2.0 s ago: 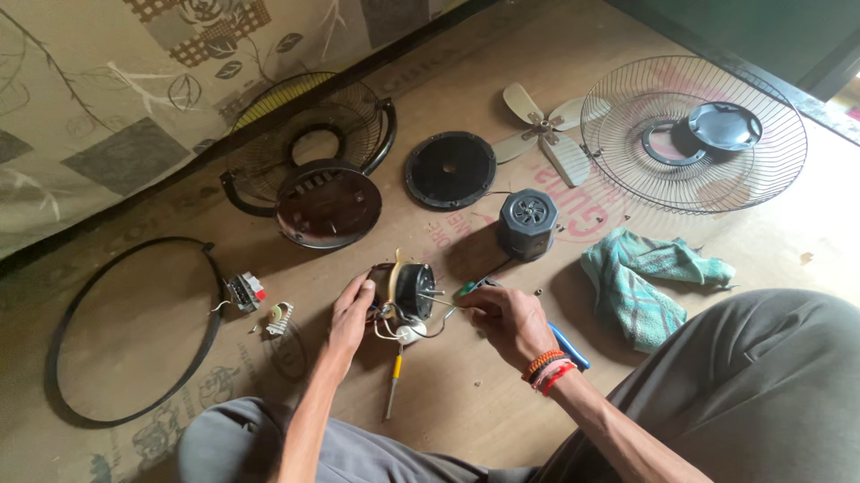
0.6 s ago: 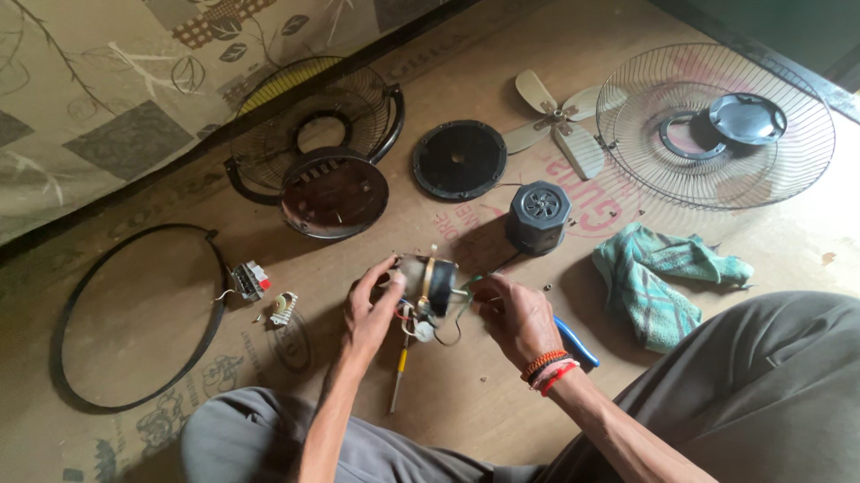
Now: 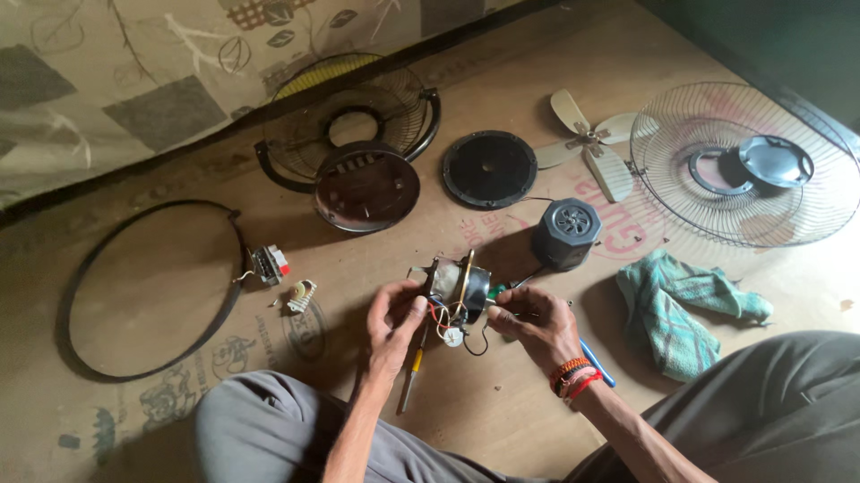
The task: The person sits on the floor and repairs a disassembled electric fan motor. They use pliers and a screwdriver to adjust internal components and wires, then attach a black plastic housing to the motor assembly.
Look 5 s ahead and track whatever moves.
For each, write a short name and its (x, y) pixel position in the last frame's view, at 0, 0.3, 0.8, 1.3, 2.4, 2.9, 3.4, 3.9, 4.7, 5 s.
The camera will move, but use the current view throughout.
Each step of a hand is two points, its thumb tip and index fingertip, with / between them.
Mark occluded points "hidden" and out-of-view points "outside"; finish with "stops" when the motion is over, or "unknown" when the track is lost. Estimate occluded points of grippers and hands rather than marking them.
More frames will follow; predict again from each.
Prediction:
metal fan motor with wires: (456, 286) (458, 286) (471, 288) (474, 293) (475, 294) (472, 294) (464, 287) (477, 296) (464, 290) (467, 290)
left hand: (422, 303)/(414, 286) (428, 303)/(402, 279) (449, 317)/(435, 288) (468, 322)/(438, 280) (470, 319)/(445, 276) (465, 316)/(442, 280) (444, 309)/(440, 289) (480, 320)/(433, 273) (482, 313)/(429, 279) (480, 316)/(436, 277)
right hand: (493, 311)/(499, 303) (495, 305)/(495, 303) (531, 311)/(530, 304) (537, 314)/(534, 306) (534, 314)/(534, 306) (530, 308)/(532, 301) (522, 304)/(525, 290) (527, 286)/(531, 281) (485, 300)/(507, 268) (488, 316)/(501, 267)

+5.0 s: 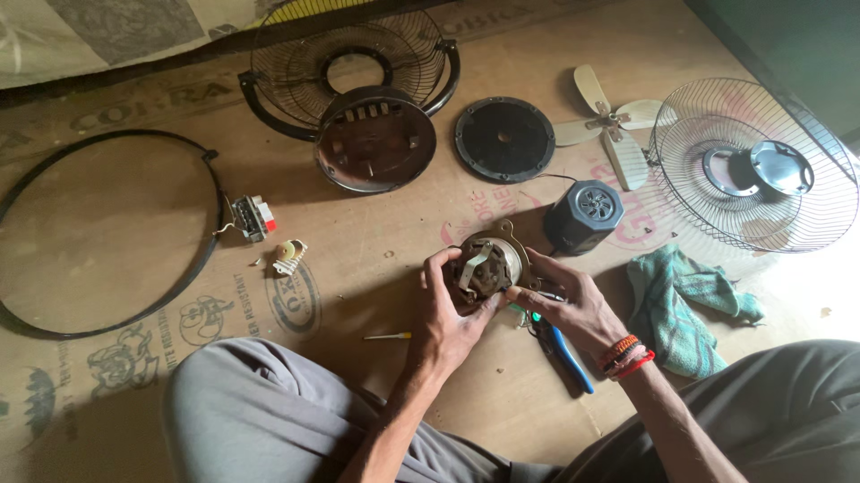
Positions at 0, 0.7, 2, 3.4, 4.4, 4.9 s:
metal fan motor with wires: (489, 268) (489, 264) (480, 262) (467, 271) (463, 274) (462, 276)
left hand: (502, 298)/(457, 251) (489, 301)/(456, 255) (507, 296)/(451, 237) (496, 300)/(437, 248) (494, 304)/(434, 252) (487, 309)/(433, 247)
right hand: (513, 298)/(522, 248) (503, 304)/(521, 245) (521, 260)/(507, 251) (508, 260)/(488, 271) (501, 270)/(484, 268) (501, 271)/(485, 266)

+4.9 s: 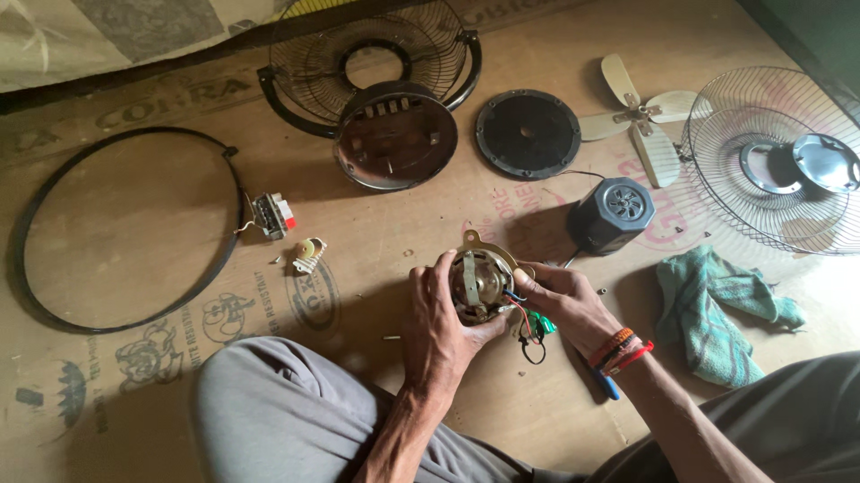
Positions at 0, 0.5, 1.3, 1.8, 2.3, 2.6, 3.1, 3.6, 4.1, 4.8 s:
metal fan motor with wires: (480, 280) (479, 278) (535, 302) (521, 290) (543, 288) (527, 295) (487, 289) (488, 286) (568, 296) (565, 293)
left hand: (506, 316)/(450, 250) (501, 308)/(448, 247) (569, 372)/(484, 257) (552, 333)/(481, 247) (517, 283)/(565, 215) (637, 276)/(643, 275) (609, 275)/(613, 279) (662, 257)/(660, 258) (581, 292)/(575, 278) (577, 297)/(576, 286)
right hand: (521, 276)/(504, 268) (518, 278)/(504, 273) (610, 309)/(589, 288) (565, 323)/(558, 274) (561, 301)/(553, 284) (558, 305)/(563, 291) (528, 310)/(535, 297) (535, 310)/(545, 303) (551, 309)/(574, 292) (546, 305)/(570, 295)

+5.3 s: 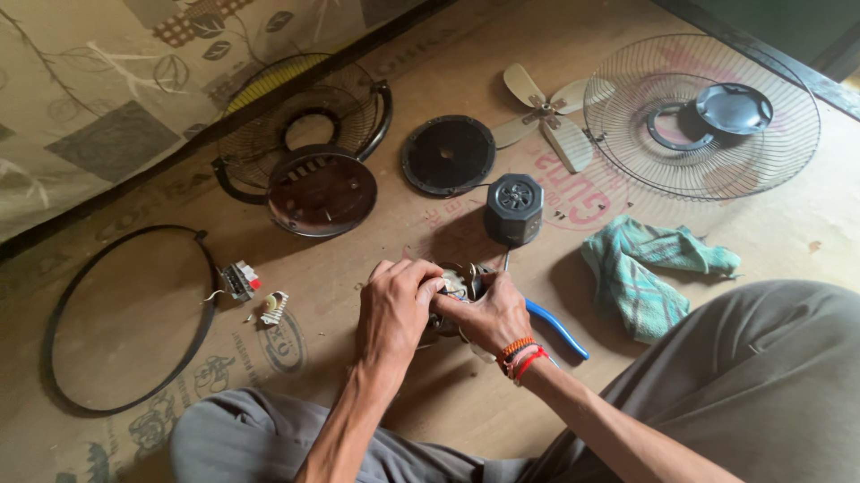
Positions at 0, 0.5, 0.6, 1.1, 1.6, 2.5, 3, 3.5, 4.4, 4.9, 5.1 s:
left hand: (438, 279)/(436, 273) (432, 283)/(438, 272) (437, 284)/(436, 263) (432, 281)/(434, 267) (431, 279)/(435, 263) (429, 265)/(417, 272) (433, 282)/(418, 289) (421, 278)/(426, 270) (430, 276)/(415, 279) (430, 280)/(417, 281) (431, 279)/(425, 274)
right hand: (438, 298)/(468, 293) (434, 297)/(464, 286) (434, 292)/(470, 276) stops

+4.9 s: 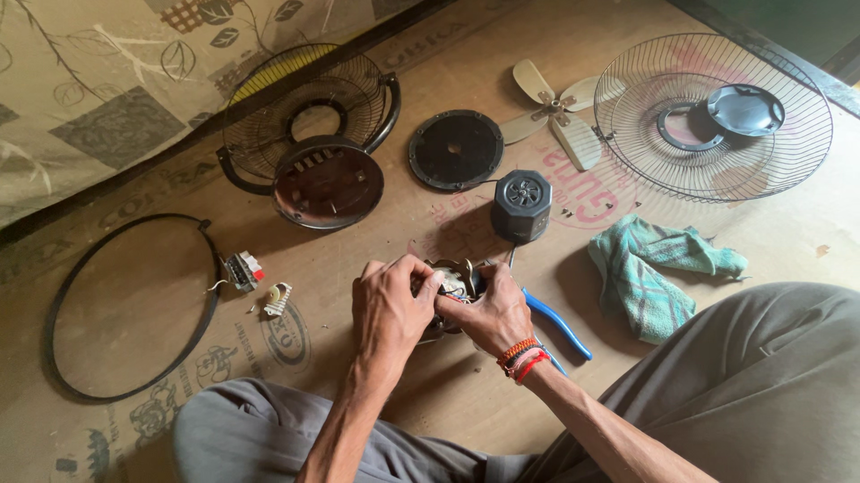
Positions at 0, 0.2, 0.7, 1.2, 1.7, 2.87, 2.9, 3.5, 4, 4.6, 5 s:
metal fan motor with wires: (451, 287) (454, 287) (454, 288) (455, 287) (459, 289) (447, 296) (446, 298) (435, 317) (412, 280) (405, 273) (407, 271)
blue-handled pliers: (539, 309) (539, 309) (539, 309) (539, 309) (539, 309) (539, 309) (539, 309) (539, 309) (521, 329) (524, 253) (525, 319)
black octagonal plastic housing: (520, 205) (520, 205) (520, 205) (520, 205) (520, 205) (520, 205) (520, 205) (520, 205) (520, 205) (528, 184) (538, 195)
left hand: (439, 278)/(426, 279) (441, 277)/(435, 271) (434, 274)/(429, 264) (436, 275)/(431, 265) (441, 276)/(446, 269) (433, 296)/(422, 259) (435, 299)/(423, 260) (441, 346)/(425, 281) (431, 291)/(381, 255) (424, 282)/(381, 246) (423, 280)/(384, 246)
right hand: (438, 299)/(480, 274) (442, 299)/(480, 279) (441, 297)/(481, 274) (440, 296)/(483, 276) (444, 293)/(482, 275) (449, 313)/(465, 278) (451, 316)/(463, 277) (468, 337)/(436, 266) (521, 354)/(541, 307) (528, 289)/(521, 274) (573, 355)/(577, 346)

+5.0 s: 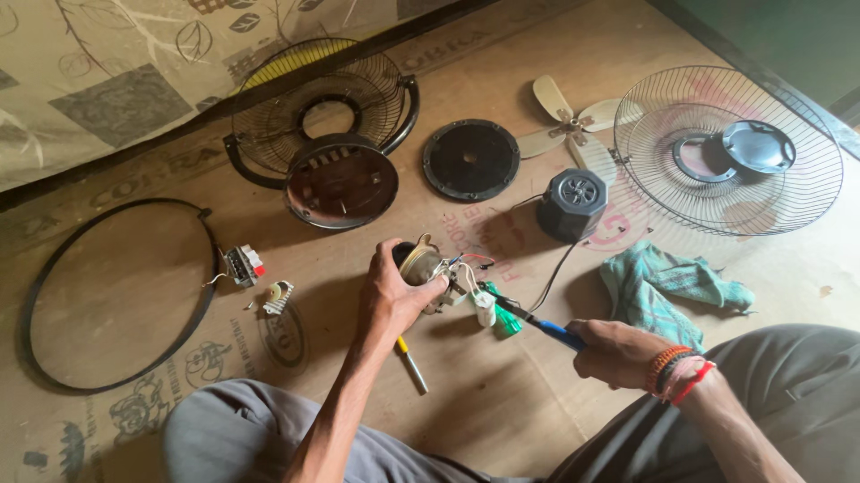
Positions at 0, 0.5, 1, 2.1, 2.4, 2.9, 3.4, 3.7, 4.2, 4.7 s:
blue-handled pliers: (542, 326) (543, 290) (499, 289) (487, 309) (492, 302) (489, 351) stops
right hand: (587, 365)/(589, 357) (569, 321)/(551, 303) (530, 320)/(524, 276) (496, 332)/(481, 331) (508, 338)/(504, 323) (519, 372)/(514, 342) (452, 267)/(459, 258) (456, 263)/(460, 250) (462, 269)/(463, 256) (456, 271)/(458, 255)

